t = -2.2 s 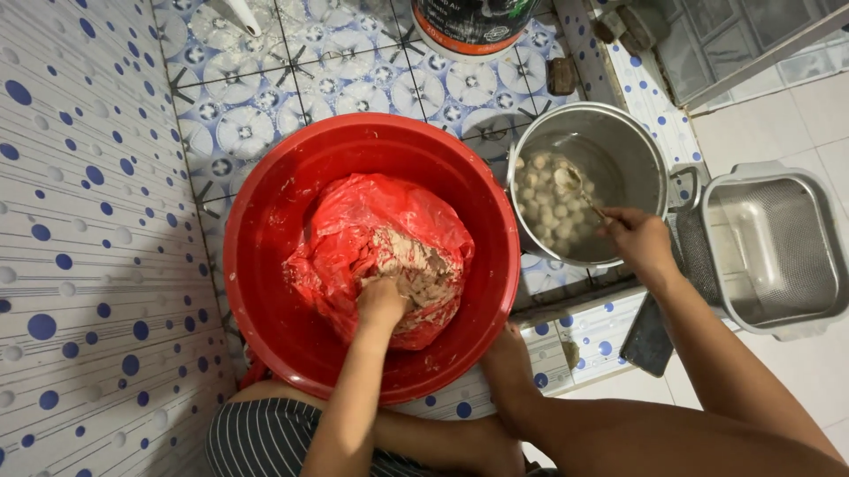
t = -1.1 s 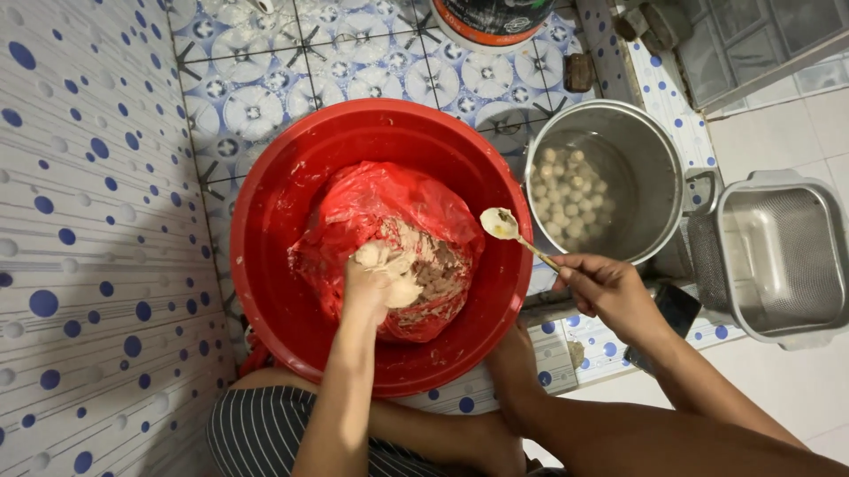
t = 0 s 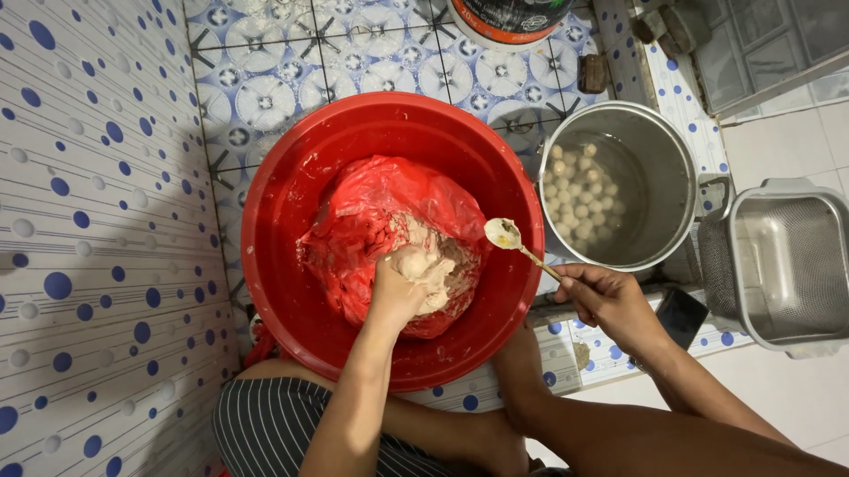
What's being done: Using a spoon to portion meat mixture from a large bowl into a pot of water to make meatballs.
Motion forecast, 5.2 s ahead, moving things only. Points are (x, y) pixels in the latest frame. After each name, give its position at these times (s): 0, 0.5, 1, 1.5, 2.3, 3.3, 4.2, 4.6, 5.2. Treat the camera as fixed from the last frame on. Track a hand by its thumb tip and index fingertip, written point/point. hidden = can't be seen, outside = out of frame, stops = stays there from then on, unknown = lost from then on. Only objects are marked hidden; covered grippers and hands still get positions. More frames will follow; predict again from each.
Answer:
gold metal spoon: (525, 252) (524, 253) (524, 254) (522, 253) (516, 240) (468, 272) (602, 209) (614, 210) (494, 277)
small beige meatball: hidden hidden hidden hidden hidden (437, 262) (581, 193) hidden hidden
left hand: (442, 282)/(431, 270) (454, 271)/(445, 264) (443, 263)/(433, 256) (449, 277)/(440, 261) (457, 279)/(438, 261) (448, 280)/(446, 268) (442, 273)/(433, 276) (439, 272)/(431, 281) (410, 233)/(438, 240)
right hand: (568, 282)/(555, 270) (565, 284)/(551, 271) (566, 284)/(553, 272) (564, 283)/(551, 271) (559, 278)/(547, 260) (508, 292)/(494, 280) (623, 234)/(615, 225) (633, 233)/(624, 225) (530, 299)/(520, 289)

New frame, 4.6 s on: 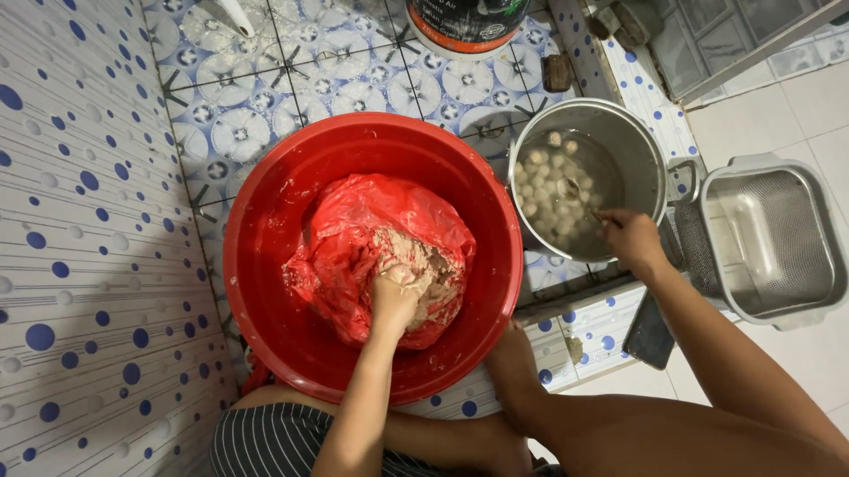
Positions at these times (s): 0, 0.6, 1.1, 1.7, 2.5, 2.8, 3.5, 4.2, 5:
gold metal spoon: (588, 204) (472, 283) (478, 299) (476, 314) (480, 306) (480, 305) (480, 305) (480, 303) (465, 257)
handful of beige meat paste: (403, 278) (414, 298) (418, 277) (393, 284) (406, 284) (407, 282) (407, 285) (408, 284) (414, 285)
left hand: (424, 282)/(416, 292) (385, 248)/(414, 252) (469, 287)/(451, 271) (410, 270)/(400, 270) (422, 288)/(411, 269) (434, 281)/(416, 273) (430, 290)/(415, 271) (435, 275)/(419, 259) (439, 274)/(428, 267)
right hand: (608, 224)/(599, 218) (509, 301)/(499, 292) (503, 305)/(493, 309) (509, 323)/(500, 325) (516, 317)/(505, 317) (516, 317)/(505, 316) (518, 318)/(507, 319) (516, 316)/(504, 316) (505, 280)/(490, 269)

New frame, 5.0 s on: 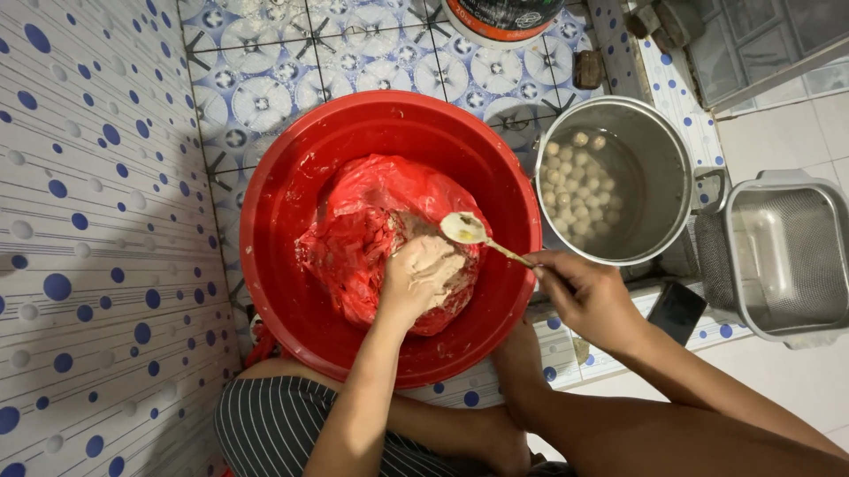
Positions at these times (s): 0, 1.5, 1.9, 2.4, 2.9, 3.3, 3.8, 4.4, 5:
gold metal spoon: (491, 244) (491, 262) (597, 211) (611, 211) (613, 206) (679, 281) (673, 310) (700, 283) (577, 297)
handful of beige meat paste: (432, 269) (426, 259) (427, 257) (426, 260) (405, 274) (418, 263) (416, 274) (412, 279) (423, 272)
small beige meatball: hidden (465, 245) (573, 195) hidden hidden hidden hidden hidden hidden
left hand: (459, 260)/(447, 252) (450, 261)/(442, 257) (450, 258)/(440, 257) (451, 268)/(432, 261) (421, 297)/(409, 292) (422, 254)/(427, 254) (431, 251)/(426, 248) (430, 272)/(423, 257) (427, 256)/(425, 246)
right hand: (530, 270)/(516, 258) (532, 283)/(520, 276) (622, 236)/(613, 230) (634, 231)/(625, 224) (633, 240)/(627, 234) (689, 311)/(680, 313) (680, 336)/(677, 326) (674, 309)/(665, 307) (595, 323)/(589, 325)

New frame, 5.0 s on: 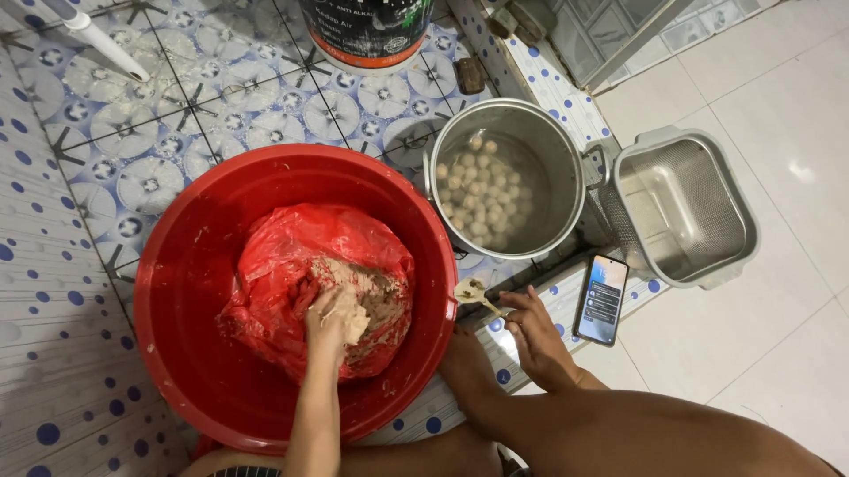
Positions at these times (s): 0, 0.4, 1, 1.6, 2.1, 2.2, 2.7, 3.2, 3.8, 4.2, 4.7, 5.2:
gold metal spoon: (488, 305) (484, 302) (481, 303) (477, 302) (491, 321) (494, 336) (596, 323) (617, 330) (641, 339) (543, 280) (408, 341) (350, 348)
handful of beige meat paste: (348, 315) (346, 318) (345, 316) (343, 312) (343, 341) (354, 347) (349, 397) (309, 402) (346, 418) (371, 395) (351, 378) (345, 363)
small beige meatball: hidden hidden hidden hidden hidden hidden hidden hidden hidden (345, 383) (330, 370) (321, 347)
left hand: (347, 299)/(344, 288) (349, 320)/(347, 290) (359, 291)/(350, 291) (368, 301)/(356, 294) (380, 328)/(355, 301) (387, 337)/(364, 320) (326, 356)/(362, 365) (342, 389)/(327, 369) (373, 392)/(351, 355) (400, 370)/(382, 347) (383, 358)/(361, 340) (367, 338)/(361, 324)
right hand: (509, 326)/(506, 328) (507, 325)/(503, 327) (505, 326)/(502, 330) (502, 327)/(495, 326) (519, 351)/(523, 364) (532, 356)/(533, 368) (601, 389)/(592, 384) (635, 379)/(630, 365) (647, 373)/(623, 381) (566, 318)/(558, 329) (472, 372)/(448, 352) (431, 374)/(396, 351)

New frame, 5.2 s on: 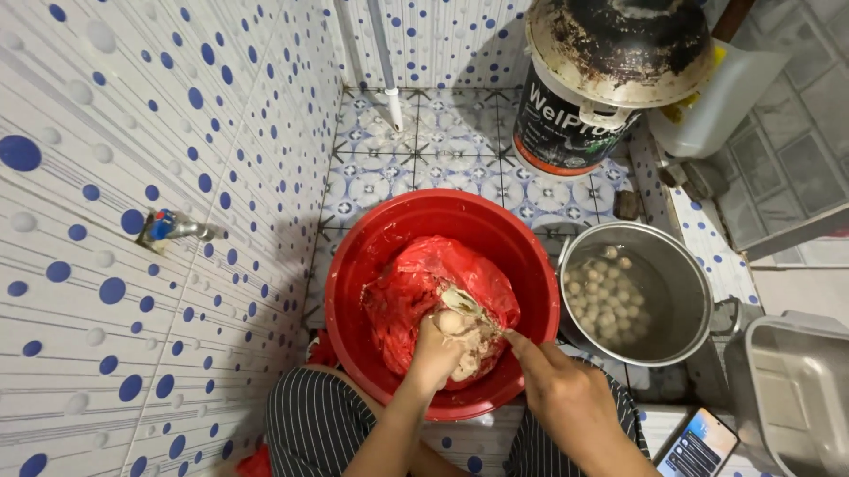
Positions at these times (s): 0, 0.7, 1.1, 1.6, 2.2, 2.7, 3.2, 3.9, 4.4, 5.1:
gold metal spoon: (483, 315) (488, 345) (606, 316) (613, 310) (629, 306) (518, 367) (516, 394) (504, 366) (511, 341) (511, 342)
handful of beige meat paste: (460, 341) (453, 337) (450, 345) (453, 348) (459, 354) (462, 347) (479, 352) (433, 360) (446, 369) (447, 371)
small beige meatball: (451, 321) (468, 324) (589, 297) hidden hidden hidden hidden hidden hidden hidden
left hand: (483, 331)/(483, 320) (469, 336)/(467, 333) (466, 337)/(459, 327) (458, 333)/(451, 314) (463, 330)/(470, 320) (469, 328)/(451, 306) (509, 360)/(510, 348) (452, 346)/(433, 349) (439, 331)/(457, 354) (468, 376)/(464, 355)
right hand: (525, 362)/(512, 331) (515, 369)/(502, 360) (625, 337)/(612, 326) (638, 340)/(617, 326) (649, 333)/(636, 318) (552, 398)/(533, 382) (545, 417)/(523, 405) (524, 393)/(512, 382) (527, 366)/(517, 354) (526, 366)/(516, 355)

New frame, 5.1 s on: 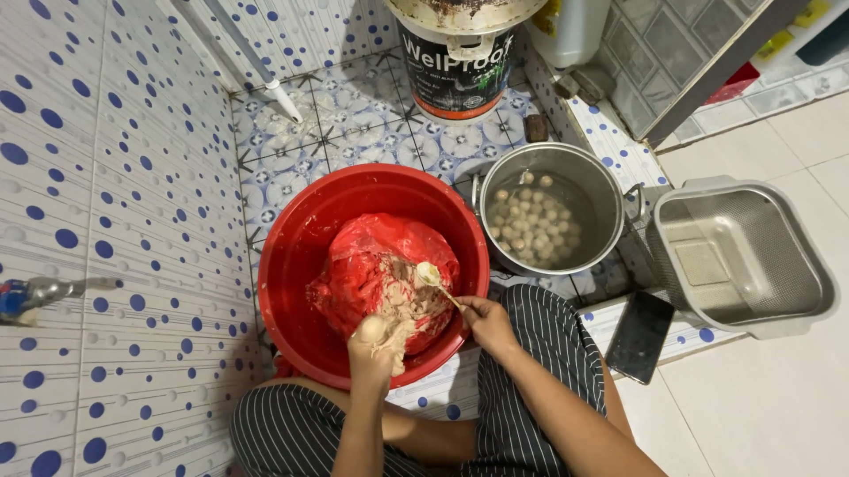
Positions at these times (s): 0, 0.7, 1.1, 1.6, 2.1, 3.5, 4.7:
gold metal spoon: (444, 291) (445, 290) (443, 292) (441, 292) (442, 293) (383, 328) (467, 276)
small beige meatball: hidden hidden hidden hidden hidden (375, 338) (447, 263)
left hand: (405, 336)/(397, 319) (410, 351)/(401, 321) (380, 320)/(400, 341) (413, 350)/(401, 328) (395, 320)/(401, 326) (407, 339)/(400, 326) (404, 325)/(397, 318)
right hand: (464, 309)/(454, 302) (466, 308)/(457, 301) (464, 312)/(457, 304) (462, 312)/(455, 303) (462, 312)/(456, 304) (444, 354)/(414, 332) (496, 295)/(490, 289)

